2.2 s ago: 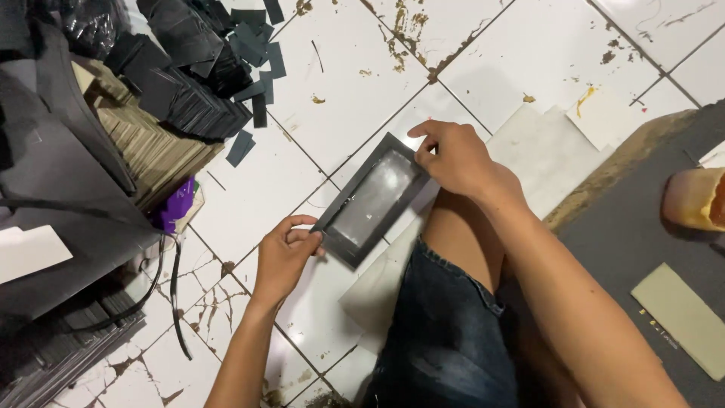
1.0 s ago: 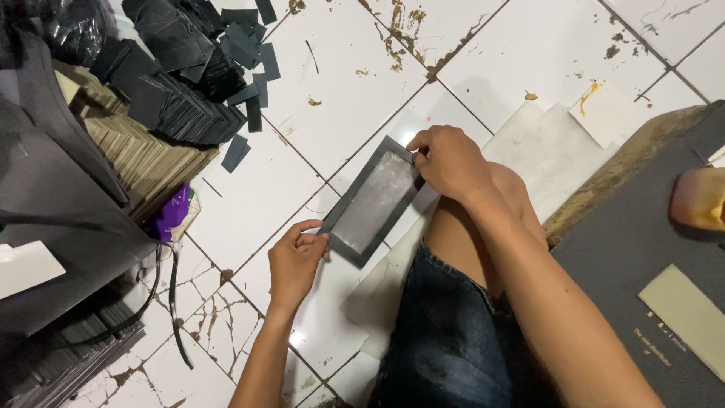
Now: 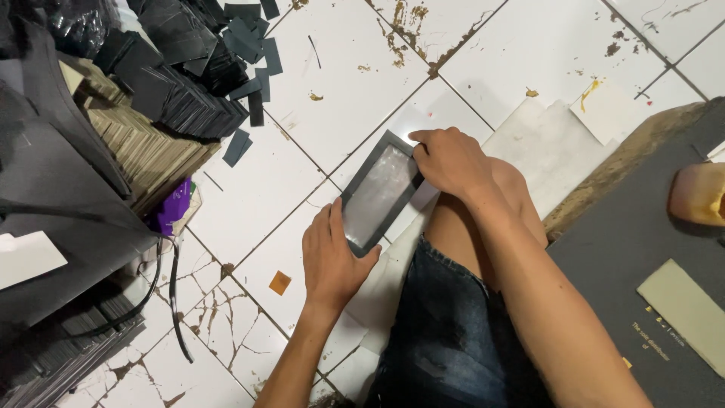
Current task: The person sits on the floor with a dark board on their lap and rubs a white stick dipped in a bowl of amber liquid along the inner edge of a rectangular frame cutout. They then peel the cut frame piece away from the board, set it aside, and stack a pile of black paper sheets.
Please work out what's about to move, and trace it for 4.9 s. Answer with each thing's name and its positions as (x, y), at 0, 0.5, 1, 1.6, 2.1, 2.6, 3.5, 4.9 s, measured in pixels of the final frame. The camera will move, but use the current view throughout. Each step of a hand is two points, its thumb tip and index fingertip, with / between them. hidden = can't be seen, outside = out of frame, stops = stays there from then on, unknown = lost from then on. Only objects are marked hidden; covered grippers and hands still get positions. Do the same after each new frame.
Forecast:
stack of black window frames with clear film: (376, 195) (383, 192) (372, 200) (370, 192) (370, 195) (370, 206) (380, 216) outside
left hand: (380, 247)/(338, 196) (401, 217)/(370, 160) (344, 219)/(319, 231) (385, 206)/(339, 183) (342, 220)/(311, 194) (308, 216)/(321, 228) (293, 217)/(323, 214) (643, 395)/(645, 313)
right hand: (423, 149)/(420, 140) (429, 140)/(420, 132) (377, 156)/(406, 144) (363, 137)/(374, 113) (401, 99)/(391, 118) (360, 126)/(394, 150) (408, 164)/(431, 152) outside

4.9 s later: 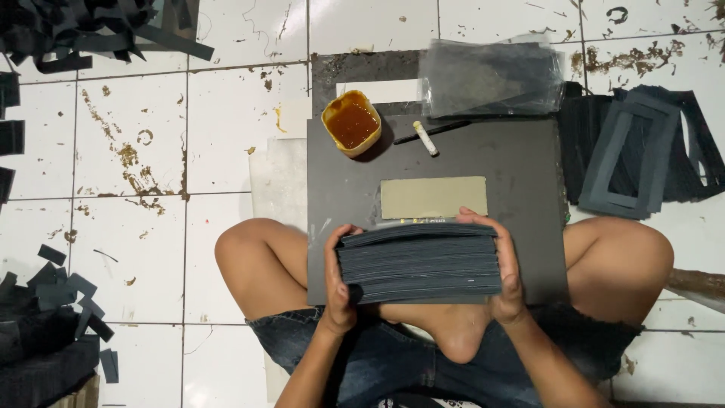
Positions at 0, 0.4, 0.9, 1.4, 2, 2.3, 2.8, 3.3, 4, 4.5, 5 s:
left hand: (343, 295)/(348, 227) (349, 294)/(339, 214) (357, 289)/(351, 242) (360, 284)/(355, 254) (358, 285)/(354, 257) (355, 277)/(339, 236) (346, 288)/(355, 224) (326, 273)/(355, 232) (367, 366)/(339, 228) (377, 307)/(351, 228) (375, 300)/(350, 227)
right hand: (516, 285)/(471, 218) (511, 285)/(466, 226) (513, 241)/(476, 215) (446, 224)/(434, 210) (427, 220)/(419, 212) (426, 234)/(419, 232) (540, 252)/(463, 202) (546, 274)/(495, 209) (538, 255)/(483, 215) (542, 265)/(488, 209) (374, 296)/(399, 216)

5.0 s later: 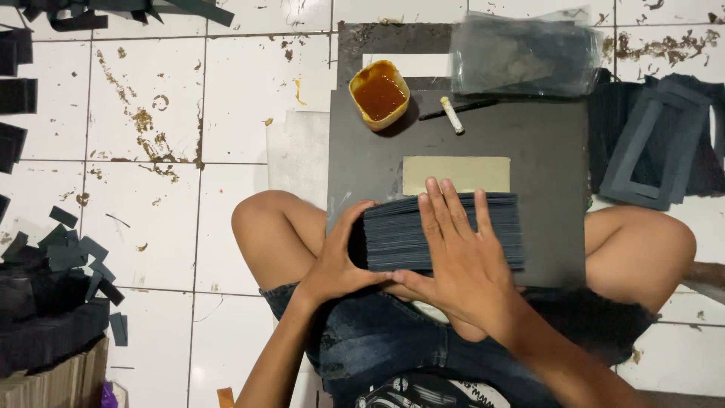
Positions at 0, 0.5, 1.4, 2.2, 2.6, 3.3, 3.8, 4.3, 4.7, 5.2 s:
stack of black window frames with clear film: (431, 236) (441, 238) (425, 236) (443, 236) (445, 236) (445, 234) (442, 234) (444, 247) (447, 240) (455, 241)
left hand: (396, 277)/(374, 204) (389, 279)/(368, 208) (390, 278)/(370, 207) (396, 281)/(373, 208) (396, 281)/(373, 207) (390, 277)/(372, 199) (379, 268)/(371, 206) (385, 231)/(370, 234) (388, 221)/(371, 227) (378, 227)/(349, 183)
right hand: (396, 273)/(426, 193) (353, 278)/(373, 198) (445, 246)/(466, 174) (488, 272)/(500, 189) (487, 272)/(497, 193) (498, 268)/(497, 201) (511, 266)/(502, 202) (500, 243)/(492, 240) (506, 232)/(492, 224) (536, 222)/(552, 193)

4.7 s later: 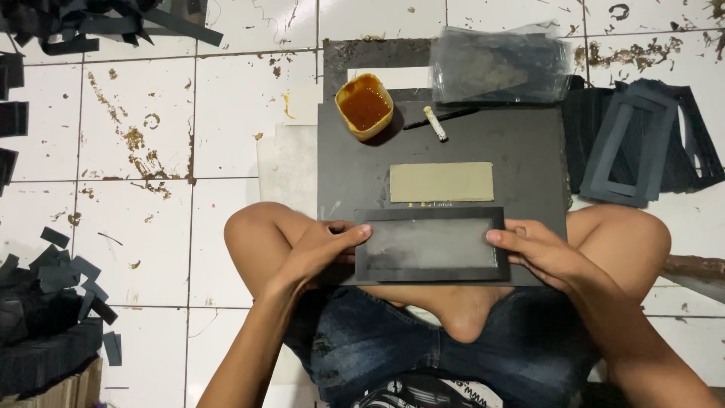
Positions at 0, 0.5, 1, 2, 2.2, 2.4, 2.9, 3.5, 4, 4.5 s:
left hand: (373, 227)/(358, 235) (362, 232)/(332, 191) (435, 262)/(417, 200) (436, 263)/(417, 203) (435, 263)/(417, 201) (366, 228)/(354, 167) (356, 226)/(353, 215) (351, 206)/(357, 214) (353, 208)/(348, 204) (350, 217)/(362, 209)
right hand: (488, 235)/(476, 229) (514, 223)/(527, 195) (428, 249)/(431, 198) (430, 249)/(435, 198) (431, 250)/(437, 197) (509, 214)/(480, 169) (520, 205)/(496, 206) (504, 190)/(484, 209) (486, 175)/(493, 191) (506, 192)/(481, 194)

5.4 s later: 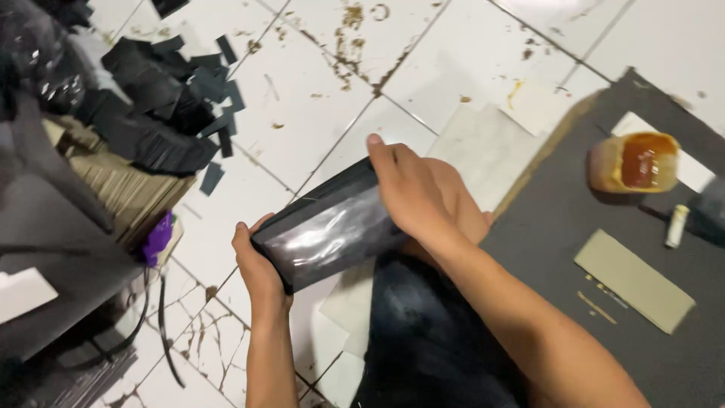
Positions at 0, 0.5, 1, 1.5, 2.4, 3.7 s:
stack of black window frames with clear film: (328, 229) (303, 228) (309, 230) stops
left hand: (239, 223)/(273, 212) (235, 241)/(258, 253) (231, 216)/(221, 201) (572, 339)/(555, 350) (685, 398)/(668, 398) (606, 345)/(590, 356)
right hand: (366, 136)/(376, 162) (290, 138)/(321, 166) (346, 179)/(334, 172) (508, 379)/(508, 373) outside outside

